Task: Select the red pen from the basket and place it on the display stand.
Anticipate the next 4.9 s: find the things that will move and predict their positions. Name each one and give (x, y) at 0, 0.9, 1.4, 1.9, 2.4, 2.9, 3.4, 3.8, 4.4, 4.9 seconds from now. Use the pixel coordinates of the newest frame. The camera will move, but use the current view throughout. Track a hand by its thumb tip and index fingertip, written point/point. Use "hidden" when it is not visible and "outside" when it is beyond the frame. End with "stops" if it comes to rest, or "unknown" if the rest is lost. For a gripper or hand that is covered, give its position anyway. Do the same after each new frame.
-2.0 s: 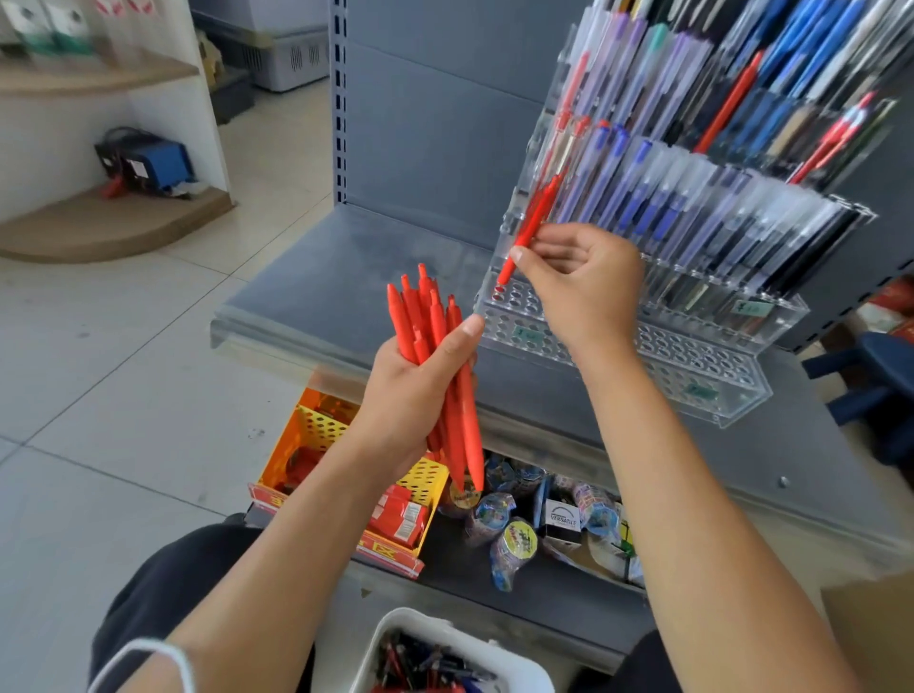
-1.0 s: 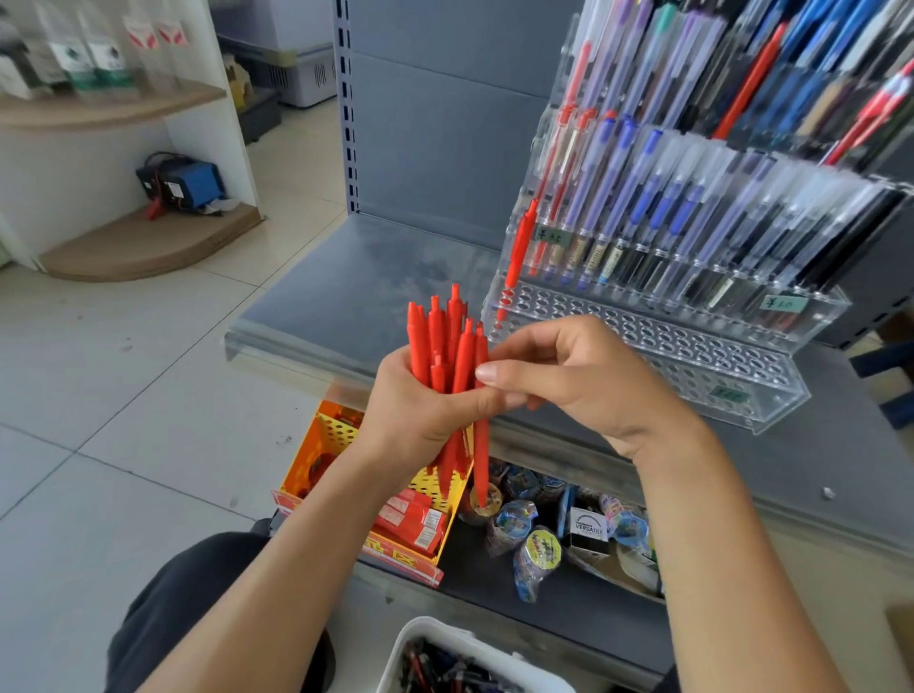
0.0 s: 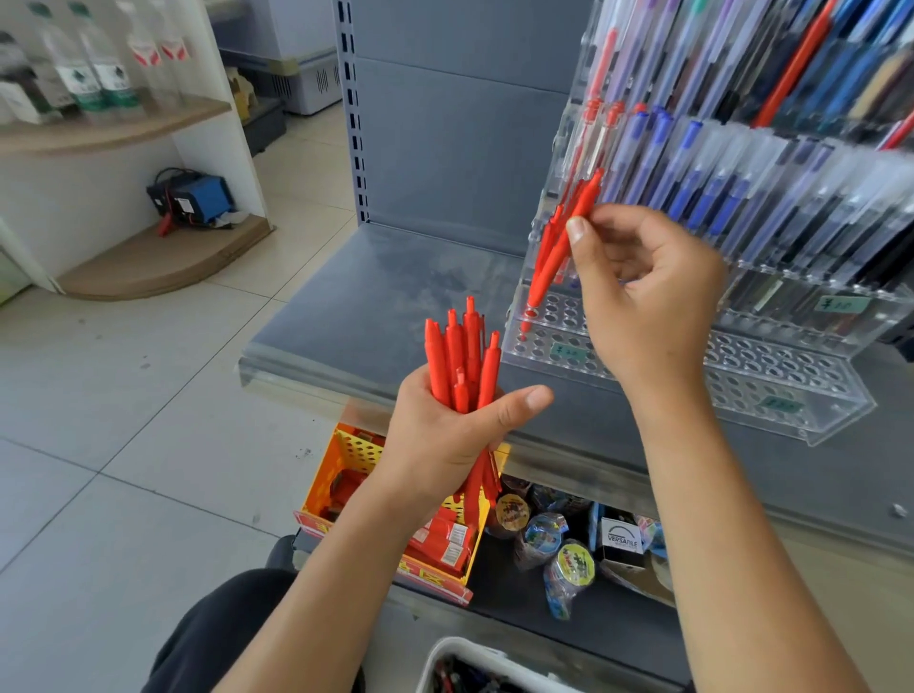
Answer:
bunch of solid red pens: (464, 389) (466, 390) (463, 384) (461, 384) (463, 391) (441, 372) (457, 380) (460, 379) (467, 386) (477, 389)
solid red pen: (566, 240) (548, 259) (548, 259) (548, 259) hidden hidden hidden hidden hidden hidden
solid red pen: hidden (504, 368) (593, 251) (570, 257) (546, 279) stops
solid red pen: hidden hidden hidden hidden hidden (466, 411) (623, 222) (605, 218) (563, 252) (567, 263)
left hand: (542, 392)/(491, 416) (550, 399)/(523, 382) (507, 343)/(491, 388) (511, 340)/(492, 390) (435, 311)/(483, 370) (388, 299)/(448, 336) (438, 306)/(467, 334) (444, 307)/(475, 336) (455, 313)/(491, 342) (466, 319)/(500, 349)
right hand: (581, 213)/(584, 211) (496, 357)/(493, 364) (626, 206)/(610, 206) (587, 224)/(576, 228) (523, 285)/(547, 285) (475, 427)/(478, 411) (604, 247)/(606, 239) (594, 240)/(595, 228) (560, 268)/(567, 258) (557, 282)/(556, 287)

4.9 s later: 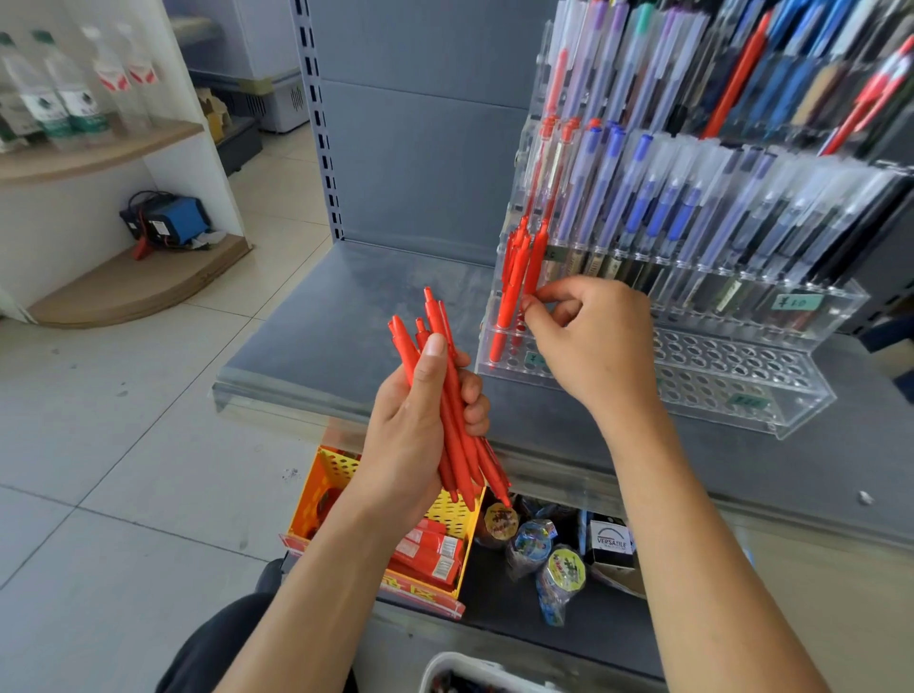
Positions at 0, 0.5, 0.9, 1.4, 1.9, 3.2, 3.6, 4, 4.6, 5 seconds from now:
bunch of solid red pens: (450, 403) (469, 433) (469, 436) (470, 435) (472, 437) (464, 429) (470, 427) (419, 386) (460, 416) (463, 419)
solid red pen: hidden (492, 386) (580, 251) (555, 267) (532, 284) (534, 273) hidden hidden hidden hidden
solid red pen: hidden hidden hidden hidden hidden (567, 252) (535, 290) stops
solid red pen: hidden hidden hidden hidden hidden hidden hidden (456, 385) (593, 252) (576, 257)
left hand: (435, 335)/(471, 362) (478, 349)/(521, 395) (481, 355)/(505, 395) (485, 355)/(506, 395) (502, 362)/(501, 407) (491, 359)/(506, 400) (479, 350)/(506, 388) (389, 316)/(440, 315) (475, 348)/(519, 357) (477, 354)/(521, 368)
right hand: (526, 293)/(526, 298) (493, 302)/(488, 320) (620, 203)/(610, 207) (578, 226)/(573, 226) (534, 266)/(533, 253) (571, 235)/(585, 192) (521, 302)/(564, 242) (466, 421)/(477, 413) (600, 247)/(585, 233) (570, 266)/(563, 257)

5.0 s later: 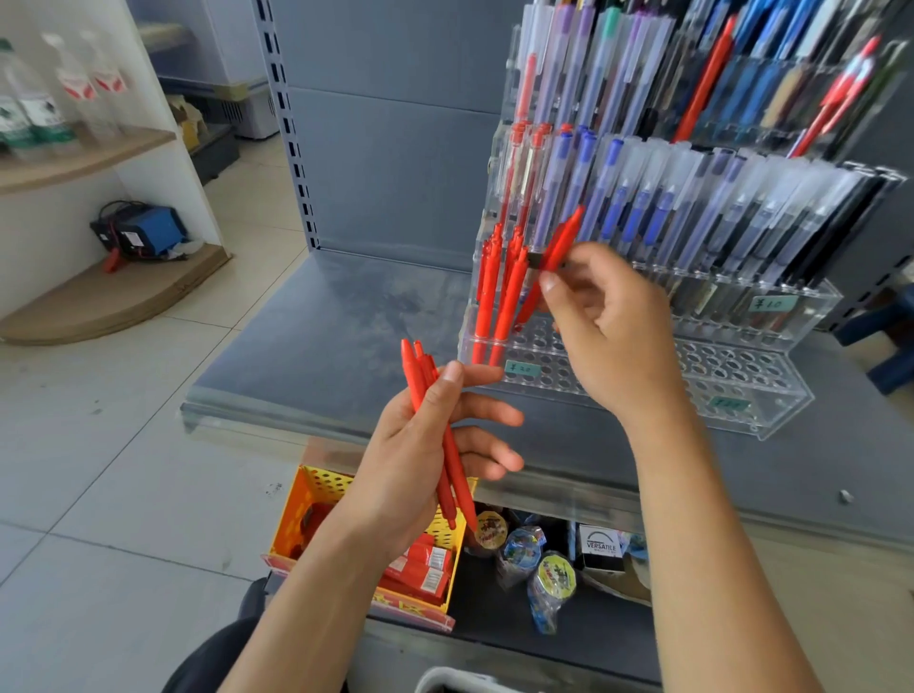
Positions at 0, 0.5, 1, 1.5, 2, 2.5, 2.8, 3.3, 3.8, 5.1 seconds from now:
bunch of solid red pens: (441, 434) (446, 433) (461, 438) hidden hidden hidden hidden hidden hidden hidden
solid red pen: (551, 264) (534, 283) (538, 268) (538, 268) hidden hidden hidden hidden hidden hidden
solid red pen: hidden hidden (474, 419) (541, 296) (534, 286) (536, 282) (536, 282) (536, 282) hidden hidden
solid red pen: hidden hidden hidden (479, 435) (479, 458) (457, 373) (501, 304) (576, 260) (539, 289) (533, 322)
left hand: (454, 367)/(500, 379) (458, 369)/(505, 381) (499, 396)/(545, 405) (521, 409)/(555, 427) (491, 374)/(564, 434) (440, 349)/(463, 366) (483, 369)/(502, 361) (472, 374)/(507, 378) (475, 378)/(512, 380) (533, 507)/(564, 514)
right hand: (547, 273)/(540, 264) (526, 292)/(535, 288) (466, 361)/(467, 371) (547, 271)/(561, 240) (527, 288)/(534, 282) (505, 352)/(508, 366) (541, 306)/(537, 282) (580, 239)/(582, 228) (541, 263)/(543, 260) (627, 494)/(634, 430)

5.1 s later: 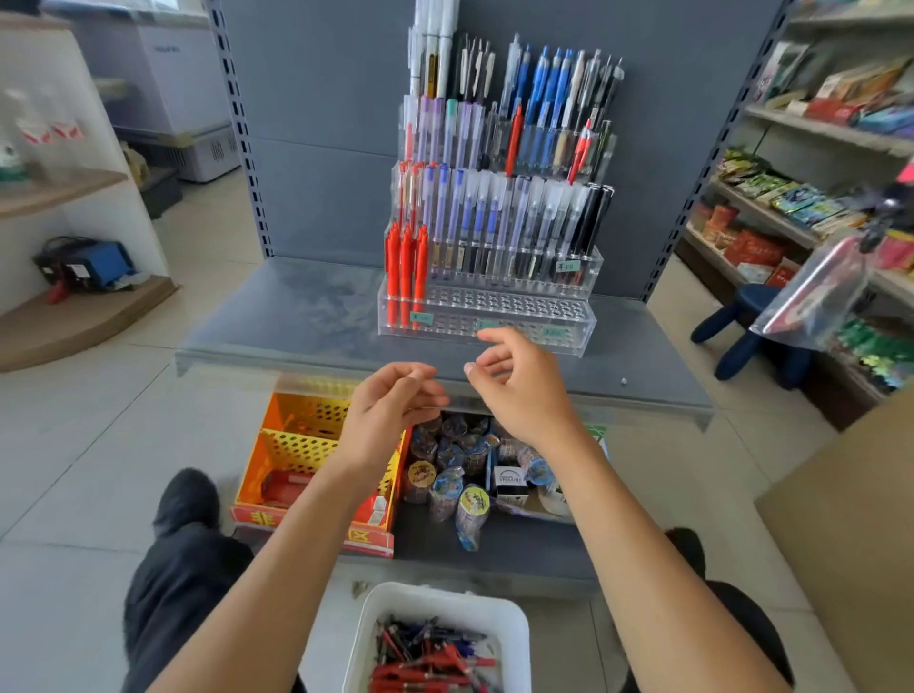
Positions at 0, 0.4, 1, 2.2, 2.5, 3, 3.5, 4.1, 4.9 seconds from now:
red pen with clear barrel: hidden hidden hidden (455, 625) (414, 664) (374, 678) (372, 676) (394, 687) hidden
red pen with clear barrel: hidden hidden hidden hidden hidden hidden (437, 645) (418, 663) hidden
left hand: (417, 375)/(435, 377) (423, 405)/(440, 399) (414, 517)/(428, 521) (409, 653)/(416, 649) (432, 681)/(436, 668) (392, 647)/(395, 649) (395, 655)/(389, 653) (404, 685)/(433, 654) (389, 655)/(390, 647)
right hand: (469, 361)/(476, 330) (461, 406)/(466, 375) (449, 533)/(445, 525) (444, 644)/(444, 629) (415, 662)/(404, 671) (450, 680)/(441, 672) (442, 686)/(437, 672) (433, 653)/(408, 654) (423, 684)/(412, 688)

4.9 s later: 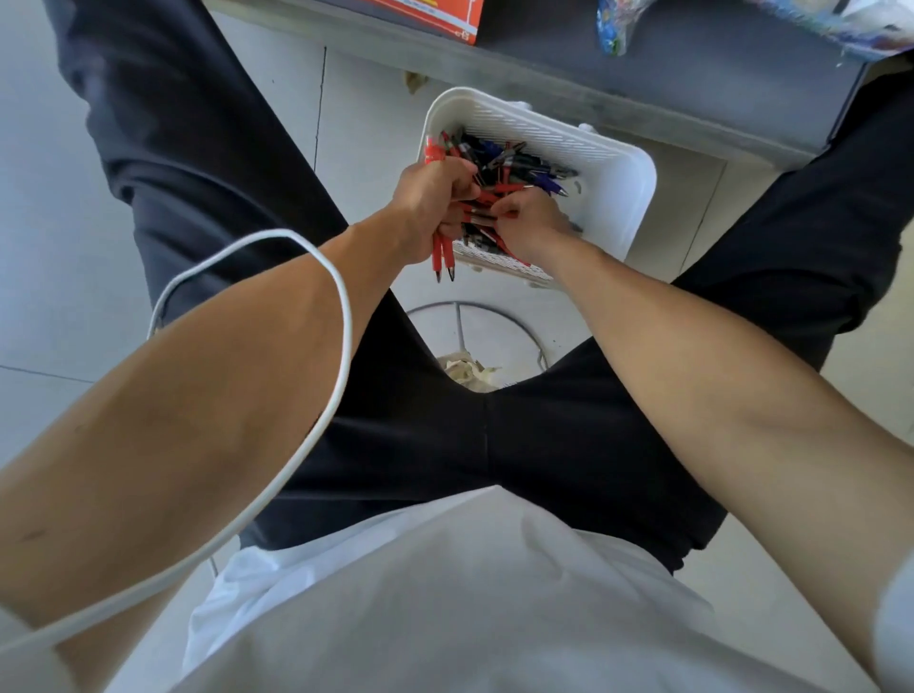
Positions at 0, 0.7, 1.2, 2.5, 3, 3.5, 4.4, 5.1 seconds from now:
red pen with clear barrel: (493, 200) (524, 186) (497, 216) hidden hidden hidden hidden hidden
red pen with clear barrel: hidden hidden hidden hidden (486, 227) (481, 227) (479, 251) hidden
bunch of red pens with clear barrels: (438, 212) (441, 223) (458, 235) (436, 226) (433, 231) (435, 228) (447, 231) (446, 218)
left hand: (462, 192)/(464, 185) (475, 194)/(469, 202) (495, 225)/(512, 218) (466, 207)/(462, 211) (464, 214)/(458, 219) (463, 210)/(458, 214) (484, 208)/(479, 231) (471, 200)/(468, 212)
right hand: (498, 220)/(484, 219) (507, 220)/(511, 186) (487, 211)/(478, 221) (489, 251)/(502, 219) (502, 252)/(507, 271) (490, 246)/(489, 254) (494, 261)/(493, 251) (492, 243)/(491, 245)

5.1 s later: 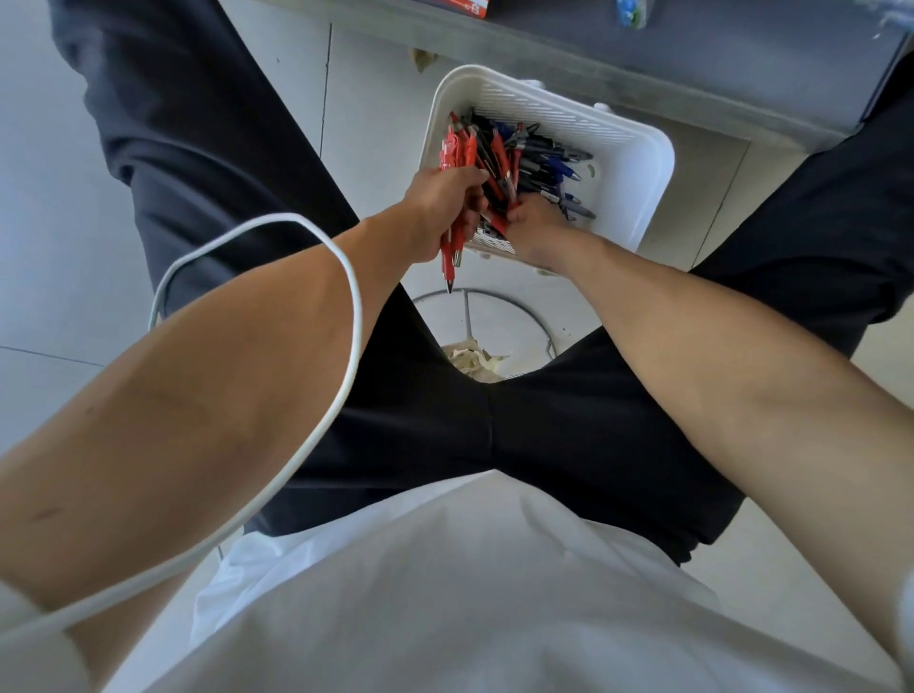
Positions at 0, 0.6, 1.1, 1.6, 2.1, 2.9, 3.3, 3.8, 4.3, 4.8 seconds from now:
bunch of red pens with clear barrels: (454, 203) (450, 210) (450, 205) (446, 193) (448, 196) (464, 217) (472, 185) (526, 73) outside hidden
left hand: (479, 184)/(476, 196) (506, 186)/(479, 199) (473, 187)/(478, 193) (465, 178)/(466, 185) (476, 179)/(471, 188) (503, 195)/(497, 208) (527, 152)/(517, 154) (619, 6)/(578, 68) unknown
right hand: (501, 229)/(500, 231) (510, 243)/(523, 201) (519, 221)/(510, 205) (487, 229)/(479, 215) (520, 218)/(508, 196) (544, 245)/(549, 241) (578, 237)/(584, 224) (645, 132)/(674, 66) outside unknown

